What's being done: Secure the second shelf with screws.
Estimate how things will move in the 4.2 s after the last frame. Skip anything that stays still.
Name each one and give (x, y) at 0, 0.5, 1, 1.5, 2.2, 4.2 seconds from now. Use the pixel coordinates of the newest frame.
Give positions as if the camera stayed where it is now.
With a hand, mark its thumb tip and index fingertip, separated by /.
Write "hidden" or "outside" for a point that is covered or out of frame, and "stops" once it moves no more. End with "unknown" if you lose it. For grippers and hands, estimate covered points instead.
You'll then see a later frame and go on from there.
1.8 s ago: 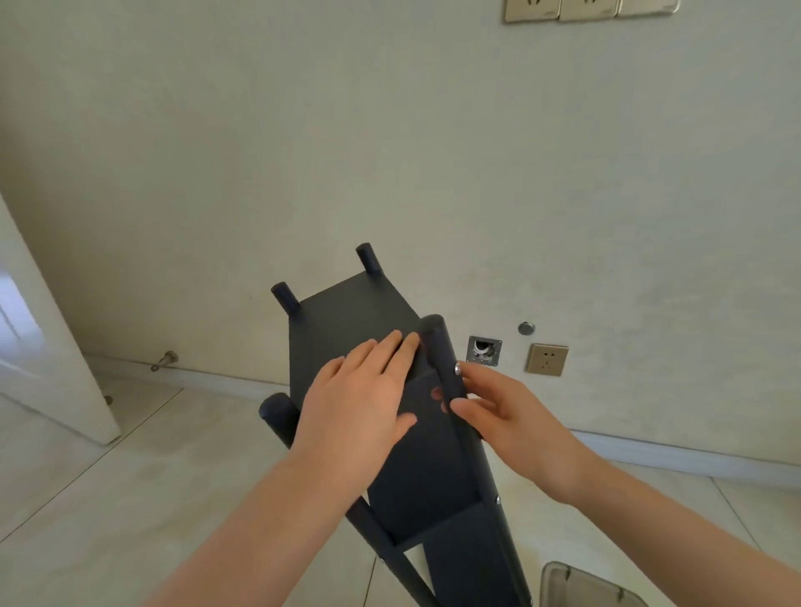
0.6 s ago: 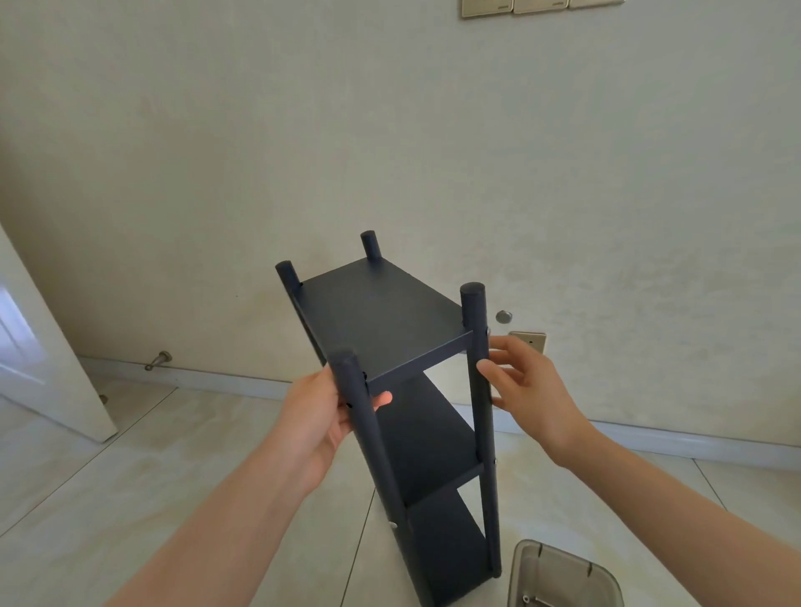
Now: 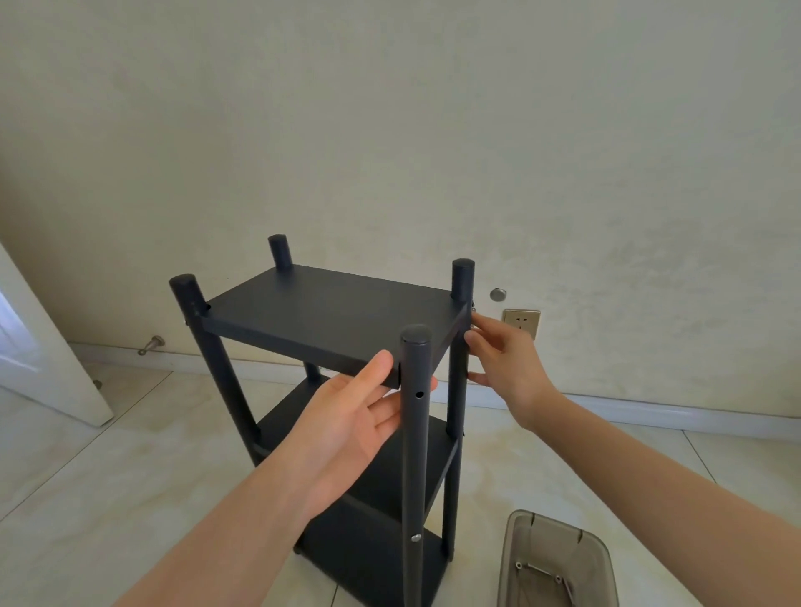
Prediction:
black three-tier shelf rack: (363, 438) (351, 446) (350, 457) (355, 456) (356, 450) (377, 430)
left hand: (387, 356)/(405, 348) (394, 356)/(419, 355) (394, 374)/(414, 379) (393, 373)/(415, 373) (390, 377)/(408, 373) (400, 371)/(413, 382)
right hand: (471, 334)/(460, 314) (411, 313)/(388, 322) (411, 366)/(398, 333) (474, 322)/(462, 324) (497, 593)/(513, 599) outside/(507, 594)

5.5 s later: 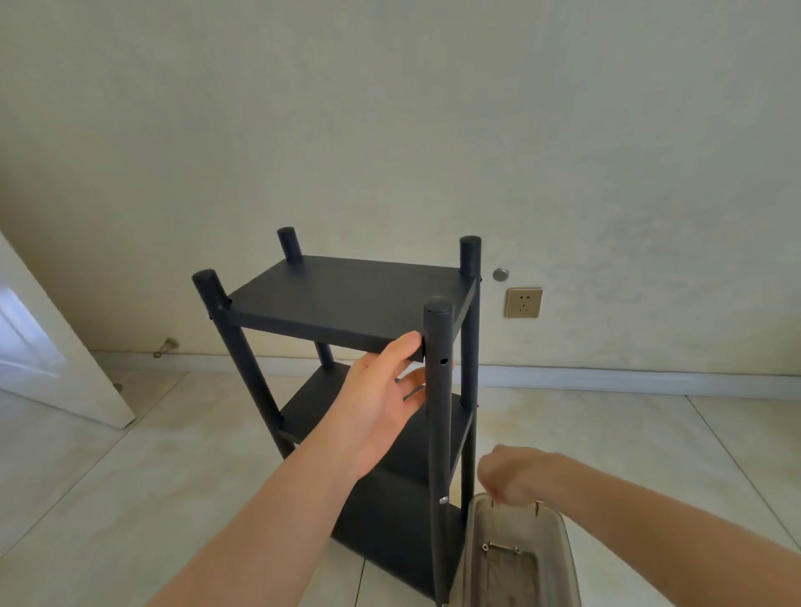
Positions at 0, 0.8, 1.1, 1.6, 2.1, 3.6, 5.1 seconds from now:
silver screw: hidden (425, 377) (440, 370) (453, 366) (449, 369) (443, 368) (439, 364)
left hand: (421, 340)/(436, 335) (418, 336)/(430, 344) (415, 334)/(420, 337) (418, 334)/(422, 336) (417, 334)/(420, 336) (413, 338)/(422, 342) (407, 332)/(410, 376)
right hand: (497, 490)/(495, 484) (434, 395)/(421, 385) (449, 384)/(440, 376) (464, 386)/(460, 375) (453, 395)/(452, 379) (437, 376)/(444, 371) (432, 361)/(436, 314)

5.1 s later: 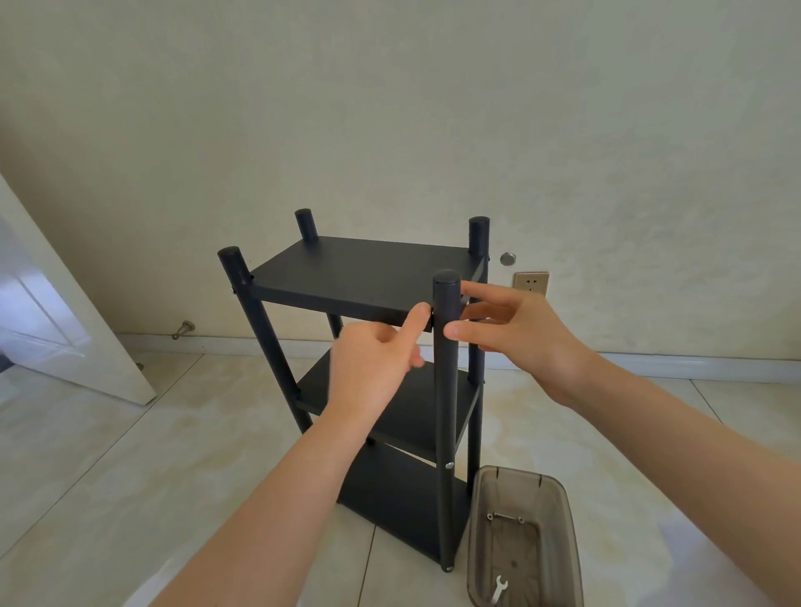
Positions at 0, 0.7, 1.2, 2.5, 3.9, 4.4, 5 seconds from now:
black three-tier shelf rack: (382, 394) (385, 397) (385, 397) (432, 351) (443, 363) (416, 375) (378, 381)
translucent gray plastic bin: (523, 542) (523, 542) (523, 542) (523, 542) (585, 541) (568, 512) (568, 512)
small metal nut: hidden hidden hidden hidden hidden (526, 438) (480, 356)
left hand: (419, 303)/(421, 344) (459, 323)/(443, 295) (464, 325)/(445, 301) (469, 317)/(453, 314) (466, 309)/(446, 305) (471, 309)/(451, 299) (479, 308)/(458, 291)
right hand: (442, 327)/(446, 284) (460, 296)/(442, 288) (495, 314)/(486, 280) (510, 530)/(504, 522) (583, 504)/(576, 508) (531, 429)/(528, 426) (484, 354)/(462, 367)

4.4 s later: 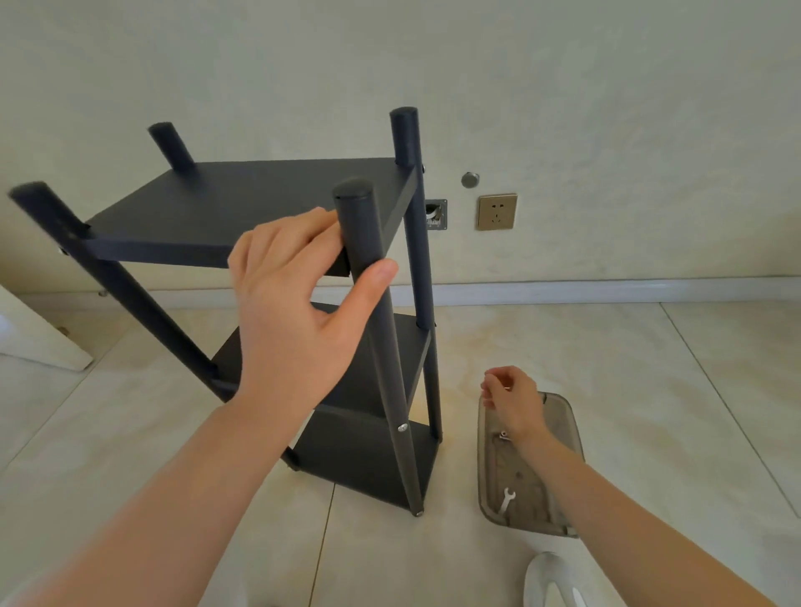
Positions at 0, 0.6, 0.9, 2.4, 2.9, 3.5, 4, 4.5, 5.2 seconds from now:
black three-tier shelf rack: (313, 350) (276, 355) (268, 345) (214, 408) (259, 409) (287, 398) (280, 407) (286, 404) (247, 406)
silver screw: hidden hidden hidden hidden hidden hidden hidden (178, 482) (159, 486)
small metal nut: (484, 387) (416, 309) hidden hidden hidden hidden hidden hidden (153, 383)
left hand: (384, 254)/(363, 240) (393, 252)/(371, 227) (383, 238)/(370, 220) (20, 330)/(50, 333) (111, 406)/(103, 405) (171, 457)/(158, 461) (180, 471)/(165, 474) (183, 478)/(164, 478) (167, 484)/(160, 479)
right hand: (490, 377)/(486, 374) (421, 307)/(396, 324) (405, 295)/(383, 318) (179, 299)/(182, 306) (199, 353)/(197, 363) (233, 393)/(233, 401) (221, 400)/(230, 405) (155, 364)/(167, 374) (140, 387)/(151, 389)

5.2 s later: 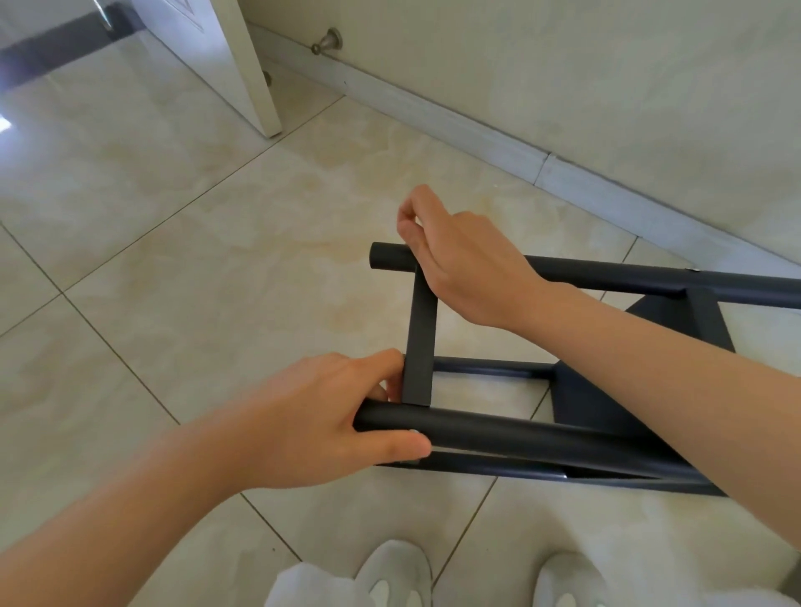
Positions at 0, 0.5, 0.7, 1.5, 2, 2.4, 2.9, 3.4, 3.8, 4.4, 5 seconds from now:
silver screw: (414, 433) (408, 452) stops
small metal nut: (417, 221) (410, 232) (415, 251) (437, 328) (451, 378) hidden hidden hidden hidden hidden hidden
left hand: (436, 449)/(410, 413) (427, 462)/(386, 433) (428, 471)/(390, 405) (428, 449)/(428, 355) (429, 448)/(431, 357) (429, 450)/(430, 360) (430, 452)/(428, 363) (430, 453)/(428, 364) (428, 457)/(429, 363) (429, 455)/(430, 362) (430, 449)/(428, 360)
right hand: (400, 218)/(407, 228) (396, 232)/(401, 237) (395, 233)/(401, 240) (428, 244)/(426, 246) (454, 375)/(439, 377) (413, 397)/(406, 402) (414, 404)/(407, 408) (415, 409)/(404, 419) (408, 414)/(407, 434) stops

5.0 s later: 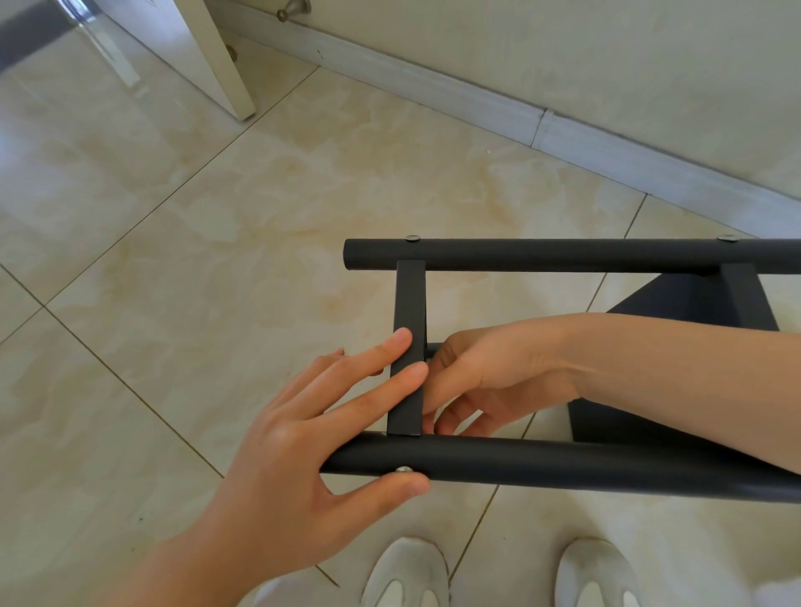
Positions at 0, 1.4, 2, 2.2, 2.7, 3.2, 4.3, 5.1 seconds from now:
black three-tier shelf rack: (638, 365) (636, 365) (633, 365) (633, 366) (634, 366) (650, 362) outside hidden
silver screw: (404, 469) (404, 469) (404, 469) (404, 470) (404, 468) (407, 441) hidden hidden
left hand: (428, 465)/(420, 359) (429, 464)/(419, 359) (428, 465)/(418, 364) (429, 464)/(417, 364) (430, 465)/(418, 359) (448, 471)/(381, 327) (543, 78)/outside unknown
right hand: (408, 419)/(399, 435) (408, 422)/(403, 440) (406, 422)/(403, 441) (413, 424)/(403, 436) (409, 417)/(398, 437) (461, 428)/(414, 410) (560, 223)/(501, 203) unknown

